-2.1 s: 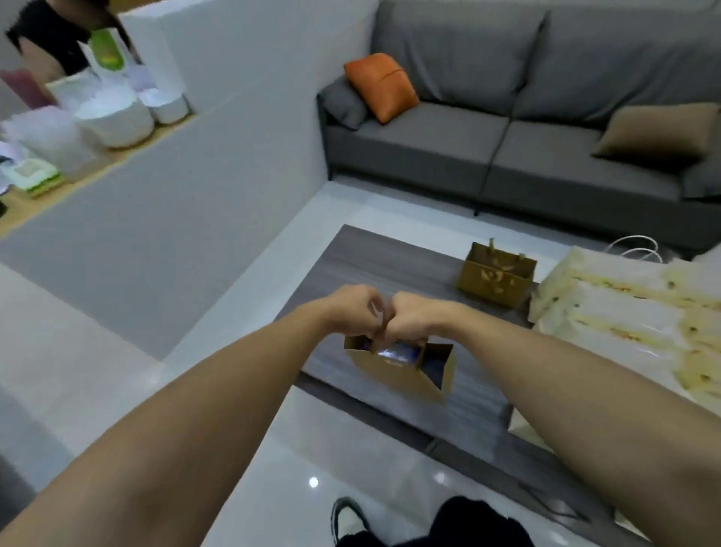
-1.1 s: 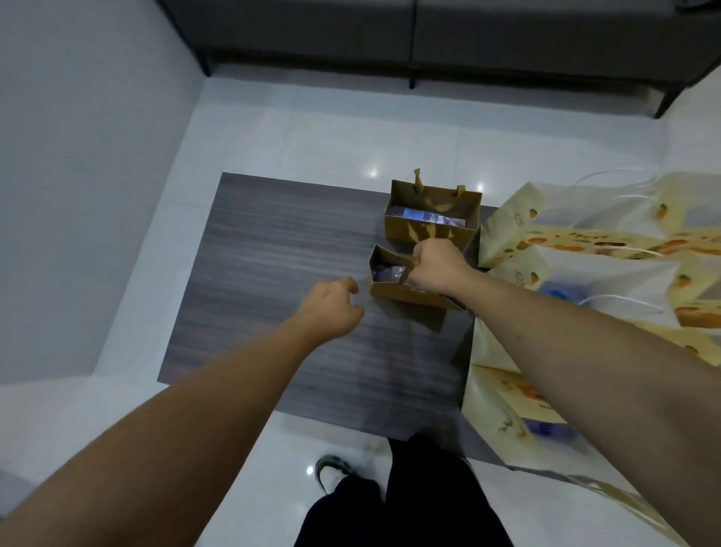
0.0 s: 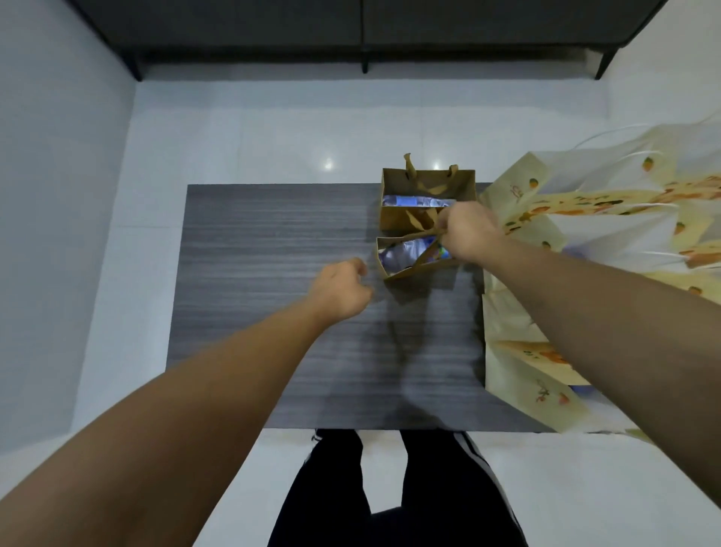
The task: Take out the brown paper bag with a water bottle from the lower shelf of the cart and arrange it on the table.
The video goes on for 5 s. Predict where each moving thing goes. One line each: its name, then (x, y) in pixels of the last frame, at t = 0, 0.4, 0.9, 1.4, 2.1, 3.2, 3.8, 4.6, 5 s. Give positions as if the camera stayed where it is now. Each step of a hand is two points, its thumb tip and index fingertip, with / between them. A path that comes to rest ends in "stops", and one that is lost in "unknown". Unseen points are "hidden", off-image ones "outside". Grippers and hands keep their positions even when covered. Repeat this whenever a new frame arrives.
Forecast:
brown paper bag with water bottle: (416, 255) (435, 255) (436, 260) (435, 256) (430, 253) hidden hidden hidden hidden
left hand: (369, 285)/(364, 265) (393, 276)/(385, 254) (405, 278)/(400, 261) (399, 261)/(373, 241) (404, 261)/(393, 248) outside outside outside outside
right hand: (447, 237)/(440, 235) (455, 233)/(452, 231) (452, 228)/(443, 221) (465, 260)/(479, 249) (464, 261)/(467, 243) outside outside outside outside

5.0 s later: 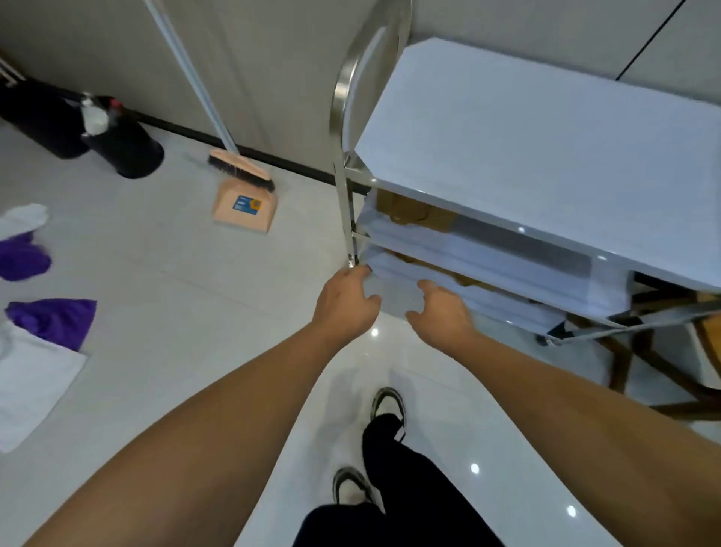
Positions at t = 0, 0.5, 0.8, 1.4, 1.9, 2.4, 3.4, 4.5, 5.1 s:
brown paper bag with water bottle: (415, 211) (415, 211) (420, 205) (414, 216) (413, 228) (392, 243) outside hidden hidden
left hand: (374, 295)/(369, 270) (377, 246)/(373, 235) (376, 241)/(372, 229) (379, 214)/(377, 205) (371, 244)/(366, 225) (356, 262)/(355, 249) outside/(702, 387) unknown
right hand: (410, 312)/(420, 288) (398, 249)/(405, 222) (388, 236)/(399, 223) (387, 272)/(386, 274) (394, 253)/(405, 235) (390, 265)/(391, 263) outside unknown

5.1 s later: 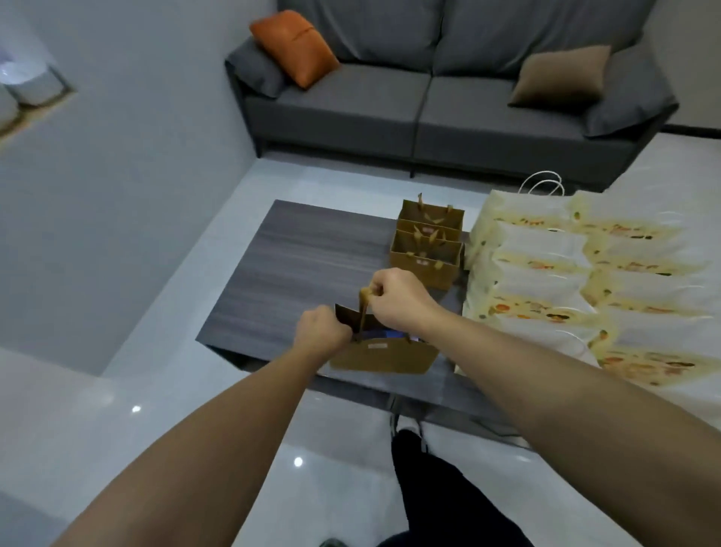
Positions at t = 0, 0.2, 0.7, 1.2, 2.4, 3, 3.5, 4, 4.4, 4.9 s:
brown paper bag with water bottle: (383, 345) (404, 308) (423, 273) (421, 262) (413, 255) (435, 288) hidden hidden hidden hidden
left hand: (342, 330)/(337, 334) (377, 310)/(367, 314) (402, 280)/(393, 276) (405, 282)/(406, 278) (401, 260)/(402, 252) (582, 284)/(605, 264) outside unknown
right hand: (371, 293)/(375, 305) (392, 279)/(397, 288) (414, 263)/(414, 264) (415, 248)/(416, 253) (418, 258)/(428, 247) (591, 322)/(624, 311) outside unknown

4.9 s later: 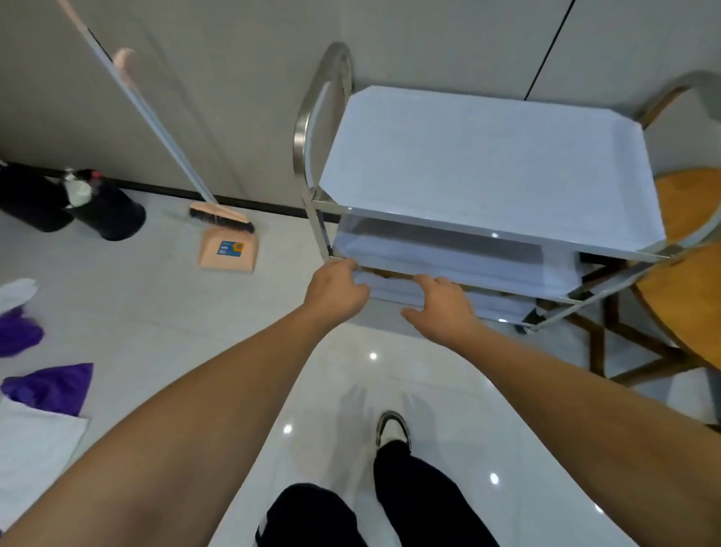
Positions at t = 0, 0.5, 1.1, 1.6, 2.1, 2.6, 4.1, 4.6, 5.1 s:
brown paper bag with water bottle: hidden hidden (393, 196) (389, 205) (386, 221) (383, 237) outside hidden hidden
left hand: (364, 285)/(356, 264) (370, 261)/(364, 249) (365, 240)/(360, 228) (365, 219)/(355, 217) (355, 235)/(351, 218) (353, 253)/(351, 235) (631, 418)/(604, 412) unknown
right hand: (401, 308)/(417, 275) (390, 269)/(401, 252) (378, 233)/(389, 210) (371, 240)/(379, 245) (377, 251)/(382, 229) (379, 261)/(379, 262) outside unknown

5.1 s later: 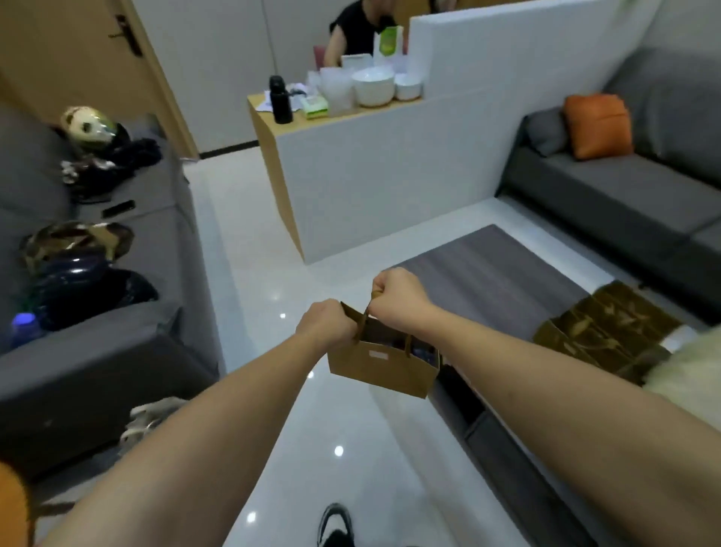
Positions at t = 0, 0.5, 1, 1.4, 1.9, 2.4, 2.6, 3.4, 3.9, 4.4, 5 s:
brown paper bag with water bottle: (383, 358) (490, 335) (567, 334) (569, 332) (566, 321) (586, 336) (586, 336) hidden hidden hidden hidden
left hand: (347, 327)/(343, 329) (468, 316)/(462, 318) (541, 332)/(529, 333) (539, 342)/(532, 342) (550, 322)/(546, 326) outside outside unknown
right hand: (384, 308)/(385, 303) (510, 309)/(506, 302) (559, 331)/(562, 326) (560, 335)/(567, 331) (570, 324)/(579, 320) outside outside unknown

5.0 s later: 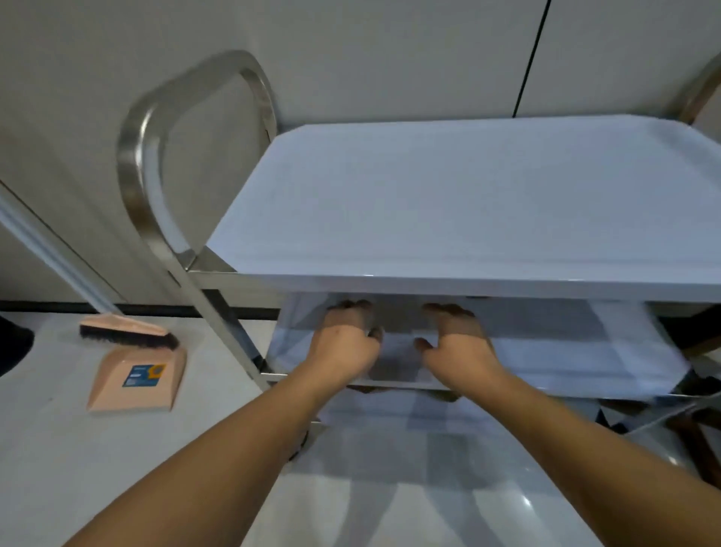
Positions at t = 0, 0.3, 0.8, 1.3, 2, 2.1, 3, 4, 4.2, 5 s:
brown paper bag with water bottle: hidden (469, 275) (472, 270) (479, 286) (488, 313) (486, 317) (655, 465) hidden hidden hidden
left hand: (379, 326)/(373, 317) (376, 325)/(372, 310) (412, 290)/(403, 276) (455, 247)/(432, 244) (431, 305)/(429, 285) (424, 322)/(426, 299) (472, 393)/(479, 393) unknown
right hand: (414, 337)/(421, 306) (410, 333)/(416, 306) (451, 297)/(467, 272) (461, 326)/(466, 336) (462, 323)/(481, 299) (446, 330)/(472, 308) (637, 344)/(712, 367) unknown

